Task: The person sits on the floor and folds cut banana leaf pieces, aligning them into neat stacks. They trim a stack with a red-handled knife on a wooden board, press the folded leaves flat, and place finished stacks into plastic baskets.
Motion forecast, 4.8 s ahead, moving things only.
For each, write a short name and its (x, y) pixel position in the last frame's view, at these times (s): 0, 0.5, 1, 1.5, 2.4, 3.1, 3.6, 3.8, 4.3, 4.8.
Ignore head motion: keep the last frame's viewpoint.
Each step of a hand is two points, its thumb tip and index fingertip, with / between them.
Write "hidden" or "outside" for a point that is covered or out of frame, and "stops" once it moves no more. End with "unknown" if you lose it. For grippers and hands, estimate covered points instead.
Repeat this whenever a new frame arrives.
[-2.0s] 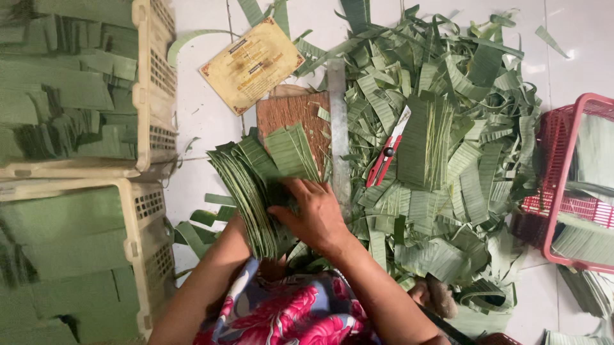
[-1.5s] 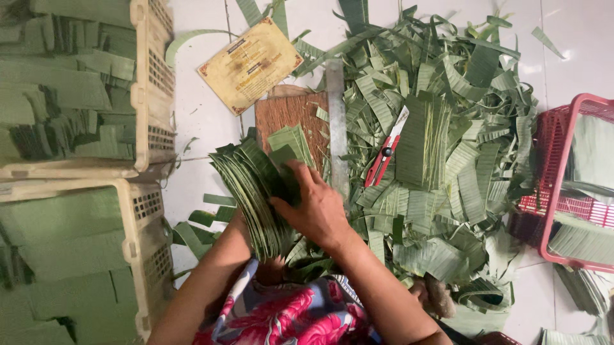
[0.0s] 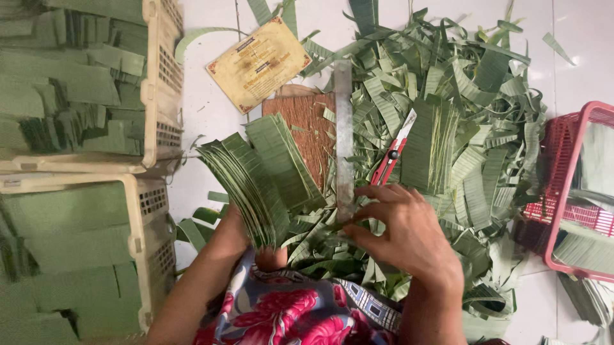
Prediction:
stack of cut banana leaves: (261, 180) (266, 182) (268, 181) stops
left hand: (256, 162)/(279, 143) (267, 175)/(289, 161) (263, 161)/(288, 145) (261, 155)/(286, 138) (262, 164)/(287, 150) (254, 160)/(282, 144) (258, 150)/(286, 136) stops
right hand: (351, 225)/(356, 219) (291, 204)/(294, 168) (292, 201)/(295, 162) (291, 198)/(296, 182) (295, 193)/(296, 176) (297, 189)/(294, 179) (299, 186)/(300, 178) (277, 205)/(291, 176) (279, 205)/(291, 173) (295, 189)/(298, 185)

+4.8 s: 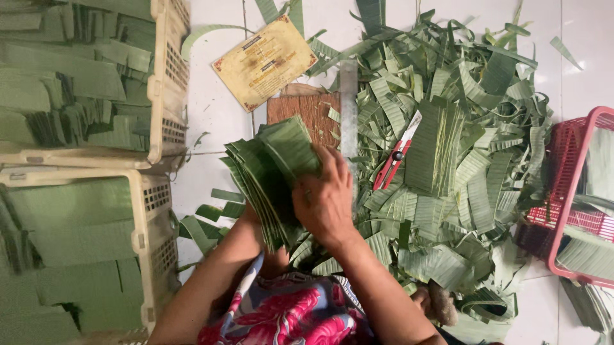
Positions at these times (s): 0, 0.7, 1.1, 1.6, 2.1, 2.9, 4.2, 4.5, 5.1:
stack of cut banana leaves: (273, 175) (273, 174) (279, 173) (278, 177) (280, 172) (281, 173) (280, 171) (278, 174) (299, 167)
left hand: (265, 149)/(294, 137) (249, 151)/(277, 141) (265, 152)/(288, 143) (279, 167)/(296, 161) (274, 154)/(294, 149) (259, 159)/(285, 154) (250, 159)/(278, 142) (248, 156)/(274, 141) (291, 163)/(285, 148)
right hand: (299, 188)/(302, 185) (344, 212)/(343, 207) (275, 205)/(291, 172) (316, 176)/(317, 157) (284, 186)/(288, 169) (286, 202)/(291, 169) (281, 204)/(287, 190) (323, 217)/(324, 215) (312, 174)/(313, 158)

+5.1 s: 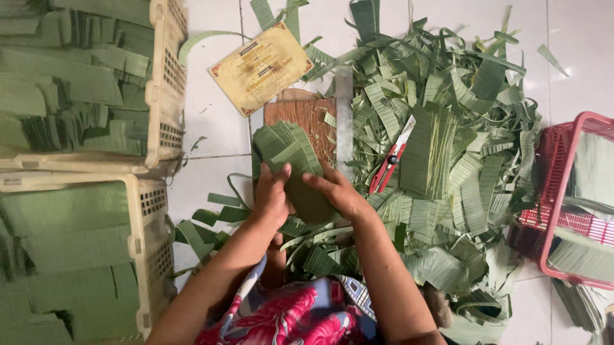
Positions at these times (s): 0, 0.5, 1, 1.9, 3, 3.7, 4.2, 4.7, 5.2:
stack of cut banana leaves: (296, 171) (289, 158) (294, 162) (293, 156) (293, 156) (290, 156) (290, 156) (284, 154) (283, 155)
metal ruler: (343, 141) (343, 141) (343, 141) (343, 141) (333, 134) (304, 176) stops
red-handled utility knife: (391, 158) (391, 158) (391, 158) (391, 158) (391, 158) (394, 158) (392, 160) (316, 147) (306, 135)
left hand: (287, 167)/(282, 152) (287, 168)/(261, 119) (284, 164)/(284, 153) (290, 160)/(291, 143) (284, 169)/(253, 147) (303, 183)/(288, 138) (300, 185)/(284, 135) (291, 180)/(284, 135) (298, 187)/(286, 136)
right hand: (308, 178)/(309, 162) (315, 177)/(320, 154) (320, 177)/(322, 158) (295, 180)/(301, 172) (339, 202)/(343, 200) (358, 181)/(366, 182) (380, 173)/(396, 170) (303, 165)/(306, 160) (300, 144)/(310, 141)

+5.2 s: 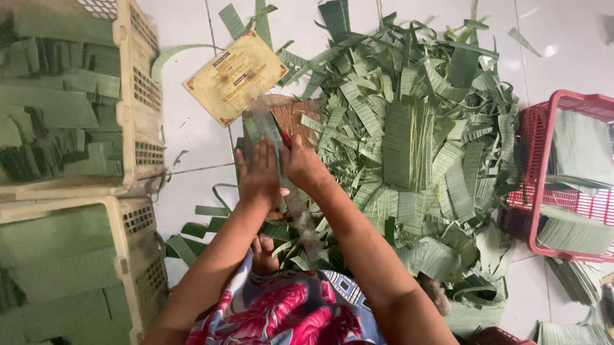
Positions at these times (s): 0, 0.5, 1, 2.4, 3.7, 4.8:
red-handled utility knife: (286, 139) (295, 165) (324, 225) (324, 205) (309, 161) (307, 171)
left hand: (286, 191)/(269, 141) (275, 172)/(269, 130) (287, 188)/(268, 139) (287, 187)/(269, 139) (276, 186)/(267, 137) (284, 191)/(263, 140)
right hand: (284, 148)/(294, 144) (296, 180)/(304, 175) (325, 240)/(333, 230) (322, 219)/(330, 210) (305, 177)/(306, 171) (305, 184)/(315, 181)

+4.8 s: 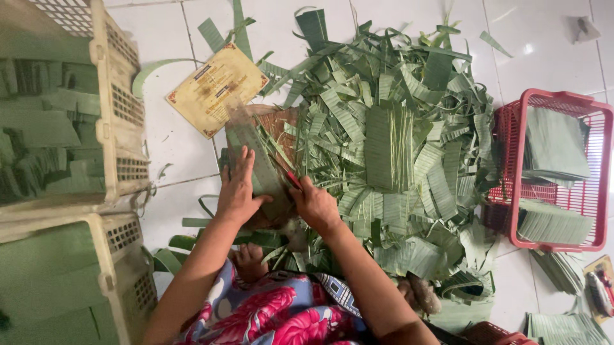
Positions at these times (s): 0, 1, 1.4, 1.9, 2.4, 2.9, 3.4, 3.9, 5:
stack of cut banana leaves: (255, 171) (254, 169) (252, 168) (250, 163) (244, 161) (269, 202) (71, 92) hidden hidden
thick stack of cut banana leaves: (390, 148) (390, 148) (390, 148) (390, 148) (390, 148) (390, 148) (390, 148) (390, 148) (357, 142)
metal ruler: (268, 182) (268, 184) (271, 177) (301, 153) stops
red-handled utility knife: (293, 178) (305, 200) (318, 160) stops
left hand: (272, 199)/(248, 149) (272, 197)/(250, 149) (266, 202)/(247, 149) (258, 196)/(240, 147) (243, 188)/(224, 157) (269, 196)/(260, 178) (25, 83)/(43, 76) outside/(11, 62) (254, 173)/(234, 145)
right hand: (293, 190)/(302, 187) (302, 216)/(304, 210) (274, 197)/(287, 170) (251, 186)/(276, 169) (249, 190)/(264, 164) (310, 147)/(301, 149) (310, 173)/(309, 185) (286, 210)/(284, 205) (360, 159)/(379, 139)

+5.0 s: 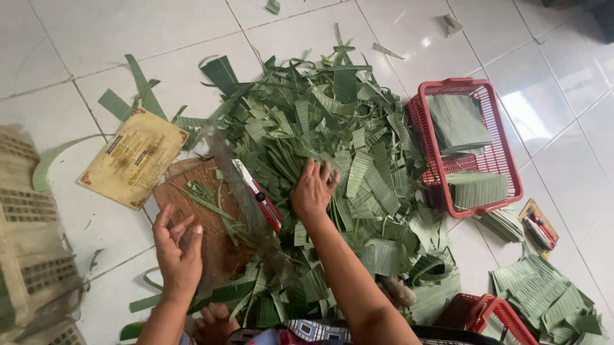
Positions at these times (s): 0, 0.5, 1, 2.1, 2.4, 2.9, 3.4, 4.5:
thick stack of cut banana leaves: (293, 168) (300, 193) (178, 256) (202, 251) (187, 253) (198, 248) (194, 250) (77, 202)
left hand: (198, 228)/(169, 207) (237, 224)/(243, 209) (185, 229)/(219, 212) (194, 271)/(213, 288) (202, 272)/(216, 272) (185, 241)/(207, 228) (187, 232)/(213, 217) (75, 215)/(82, 189)
right hand: (304, 180)/(315, 157) (295, 200)/(308, 170) (223, 259)/(218, 215) (255, 228)/(240, 212) (219, 265)/(237, 209) (251, 234)/(251, 206) (249, 235)/(250, 203) (245, 203)/(243, 180)

